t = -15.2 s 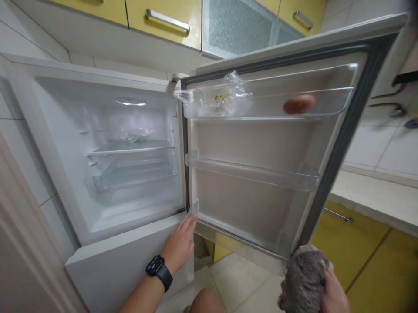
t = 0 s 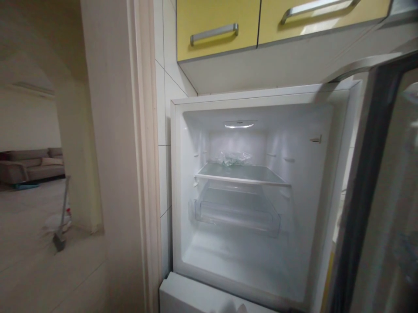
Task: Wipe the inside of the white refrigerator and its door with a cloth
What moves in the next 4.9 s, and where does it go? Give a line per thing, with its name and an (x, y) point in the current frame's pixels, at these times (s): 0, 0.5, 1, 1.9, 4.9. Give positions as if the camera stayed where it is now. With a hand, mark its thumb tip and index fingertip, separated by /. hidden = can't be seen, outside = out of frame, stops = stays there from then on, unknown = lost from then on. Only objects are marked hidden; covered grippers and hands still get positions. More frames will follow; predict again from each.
gray-brown cleaning cloth: hidden hidden (233, 161) (208, 149) (261, 173)

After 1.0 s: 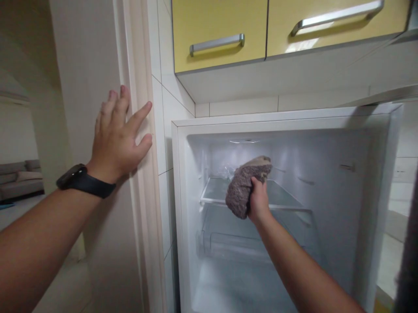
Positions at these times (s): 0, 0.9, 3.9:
gray-brown cleaning cloth: (244, 185) (210, 165) (273, 193)
left hand: (153, 136)/(151, 105) (137, 135)/(153, 120) (147, 137)/(151, 132)
right hand: (253, 178)/(254, 173) (210, 162)/(210, 155) (269, 189)/(274, 191)

